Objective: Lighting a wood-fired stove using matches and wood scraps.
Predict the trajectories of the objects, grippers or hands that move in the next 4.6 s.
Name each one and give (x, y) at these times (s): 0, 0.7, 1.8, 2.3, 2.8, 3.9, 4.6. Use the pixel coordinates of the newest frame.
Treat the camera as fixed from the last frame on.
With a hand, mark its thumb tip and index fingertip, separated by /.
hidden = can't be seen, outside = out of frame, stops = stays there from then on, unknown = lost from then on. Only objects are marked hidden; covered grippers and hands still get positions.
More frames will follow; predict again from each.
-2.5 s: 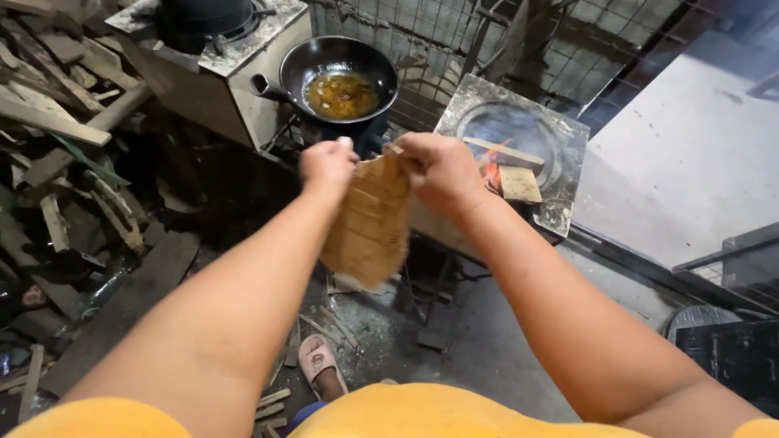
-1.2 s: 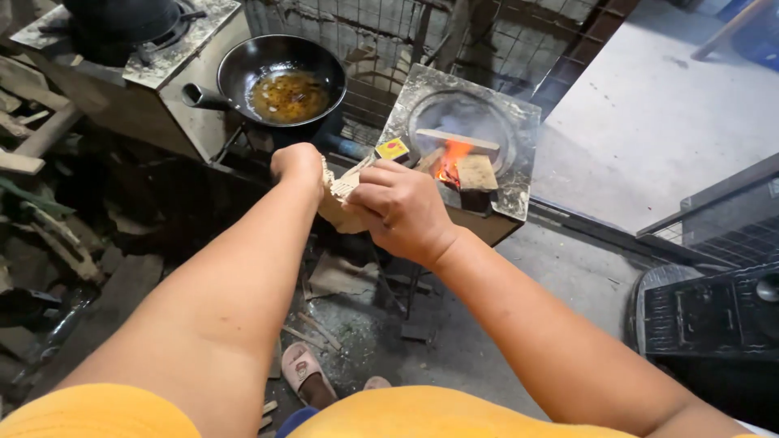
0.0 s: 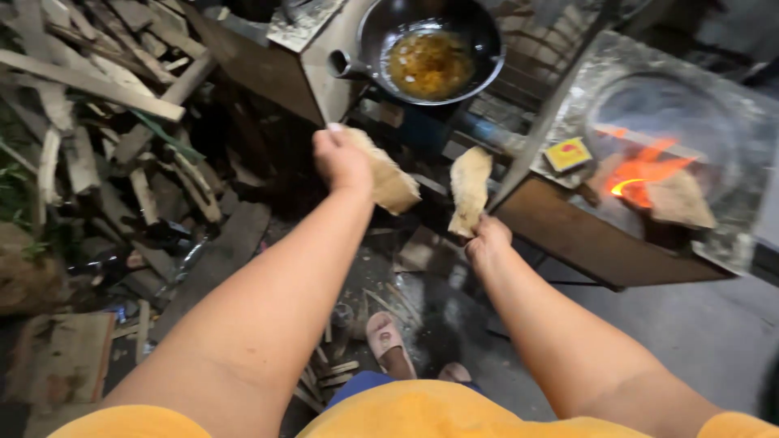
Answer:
large torn piece of brown cardboard: (383, 174) (481, 169) (565, 168) (599, 169) (614, 201) (641, 237) (622, 232)
narrow torn cardboard strip: (469, 189) hidden hidden (611, 212) stops
short thick piece of firewood: (601, 179) (601, 179) hidden hidden hidden (602, 196) (626, 186)
left hand: (334, 123)/(341, 137) (460, 106)/(479, 117) (532, 75)/(546, 100) (584, 59)/(595, 88) (629, 95)/(598, 112) (573, 229)/(552, 219) (617, 214)/(610, 217)
right hand: (479, 217)/(476, 209) (476, 169)/(505, 135) (599, 164)/(581, 178) (631, 155)/(618, 186) (642, 173)/(617, 173) (649, 251)/(649, 257) (628, 243)/(627, 247)

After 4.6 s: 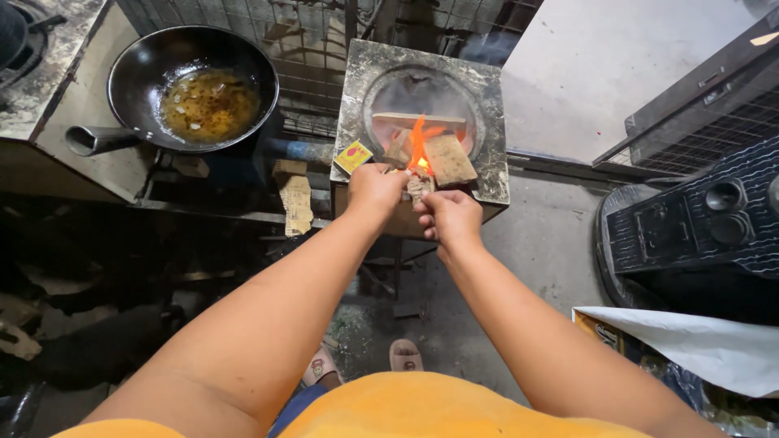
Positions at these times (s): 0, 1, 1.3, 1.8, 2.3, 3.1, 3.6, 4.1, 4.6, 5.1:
large torn piece of brown cardboard: (420, 186) (417, 174) (409, 179) (388, 151) (422, 150) hidden hidden hidden hidden hidden
short thick piece of firewood: (397, 151) (401, 150) (400, 154) (404, 164) (409, 174) stops
left hand: (408, 174)/(406, 178) (411, 176)/(408, 180) (408, 180)/(399, 174) (370, 124)/(387, 123) (369, 111)/(383, 130) (392, 136)/(397, 127) (421, 159)/(414, 153) (400, 145)/(390, 136) (411, 149)/(399, 142) (402, 164)/(402, 159)
right hand: (426, 193)/(428, 197) (413, 181)/(402, 174) (415, 184)/(404, 192) (393, 180)/(392, 171) (431, 163)/(435, 162) (400, 157)/(399, 145) (460, 164)/(466, 159) (434, 151)/(435, 145) (449, 143)/(452, 136) (502, 147)/(501, 141)

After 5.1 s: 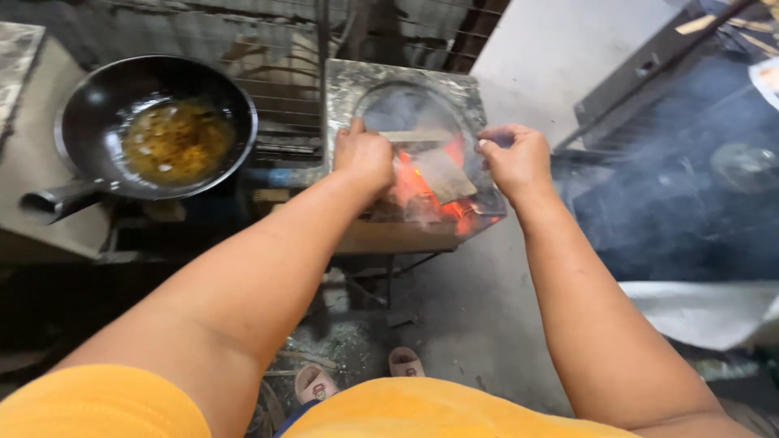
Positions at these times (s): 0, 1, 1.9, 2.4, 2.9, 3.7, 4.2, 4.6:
left hand: (381, 168)/(381, 164) (368, 121)/(370, 88) (209, 358)/(197, 345) outside outside outside outside outside
right hand: (481, 146)/(479, 140) (442, 136)/(438, 132) (190, 355)/(176, 345) outside outside (250, 426)/(253, 417) (317, 346)/(320, 329) (316, 366)/(324, 351)

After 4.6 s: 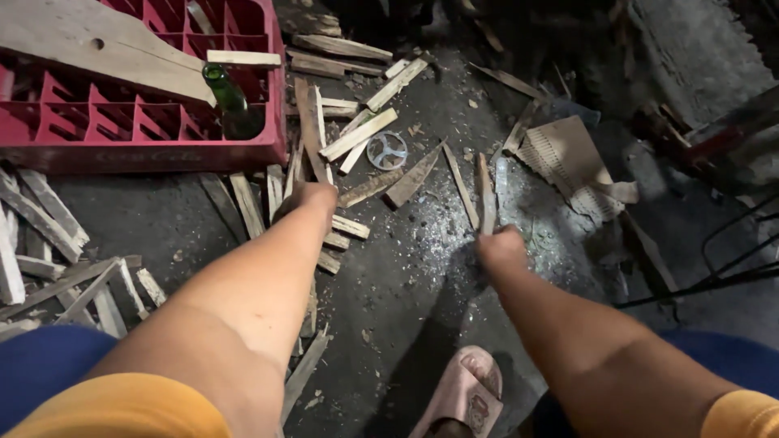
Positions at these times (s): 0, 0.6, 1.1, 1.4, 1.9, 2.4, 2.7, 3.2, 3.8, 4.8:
bundle of thin kindling sticks: (309, 131) (320, 128) (318, 139) (317, 142) (351, 145) (282, 151) (265, 151) (282, 145) (271, 149) (285, 160)
left hand: (355, 197)/(339, 198) (352, 177)/(348, 183) (348, 185)/(342, 192) (337, 188)/(341, 188) (355, 198)/(344, 187) (316, 172)/(309, 172) (292, 188)/(282, 184) (304, 182)/(294, 174) (300, 185)/(291, 181) (310, 197)/(301, 183)
right hand: (478, 235)/(495, 235) (394, 107)/(396, 107) (402, 92)/(384, 89) (397, 127)/(391, 126) (358, 166)/(355, 178) (323, 179)/(315, 177) (298, 172)/(298, 157) (354, 121)/(343, 110) (369, 128)/(382, 136) (393, 166)/(394, 146)

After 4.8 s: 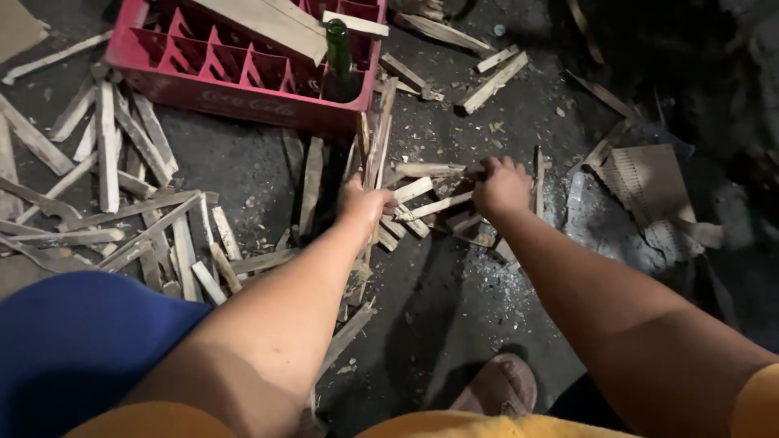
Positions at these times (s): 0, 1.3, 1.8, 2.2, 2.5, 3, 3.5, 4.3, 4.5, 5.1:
bundle of thin kindling sticks: (376, 152) (383, 159) (390, 151) (391, 146) (405, 141) (425, 144) (426, 141) (438, 138) (427, 136) (420, 135)
thin pointed wooden stick: (601, 95) (601, 95) (601, 95) (601, 95) (601, 95) (601, 95) (601, 95) (586, 89) (588, 104) (502, 100)
left hand: (391, 195)/(385, 178) (397, 186)/(390, 165) (401, 190)/(393, 164) (409, 171)/(379, 154) (427, 168)/(409, 152) (444, 172)/(431, 157) (446, 170)/(436, 155) (454, 173)/(442, 155) (448, 168)/(433, 153) (442, 164)/(427, 148)
right hand: (479, 182)/(485, 161) (446, 170)/(462, 143) (448, 163)/(462, 149) (438, 153)/(445, 150) (500, 169)/(501, 168) (535, 212)/(543, 213) (580, 148)/(571, 150) (653, 117)/(634, 124) (640, 109)/(624, 120) (511, 155)/(526, 126)

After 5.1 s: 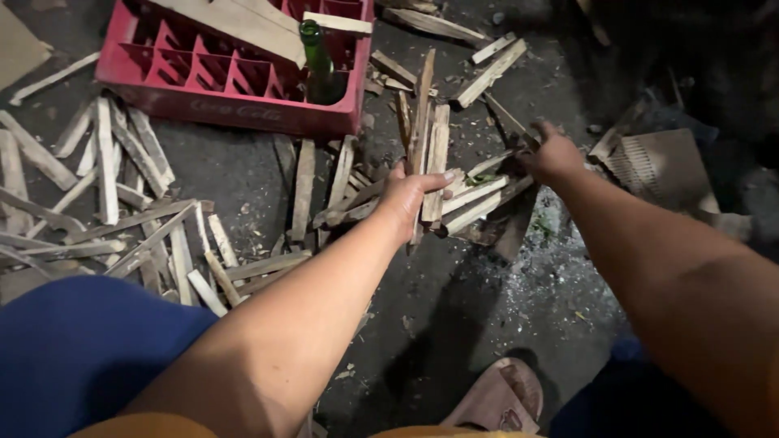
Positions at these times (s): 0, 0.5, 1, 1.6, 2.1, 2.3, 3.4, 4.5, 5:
bundle of thin kindling sticks: (425, 148) (420, 150) (418, 145) (409, 141) (470, 118) (548, 88) hidden hidden hidden
thin pointed wooden stick: (511, 122) (506, 125) (530, 109) (430, 148) hidden hidden hidden hidden hidden
left hand: (449, 178)/(432, 160) (443, 178)/(427, 161) (443, 176)/(428, 157) (446, 159)/(438, 149) (510, 155)/(478, 135) (606, 145)/(563, 114) unknown
right hand: (521, 157)/(536, 126) (532, 166)/(541, 146) (523, 147)/(529, 145) (447, 162)/(449, 152) (518, 160)/(521, 151) (614, 152)/(608, 147) unknown

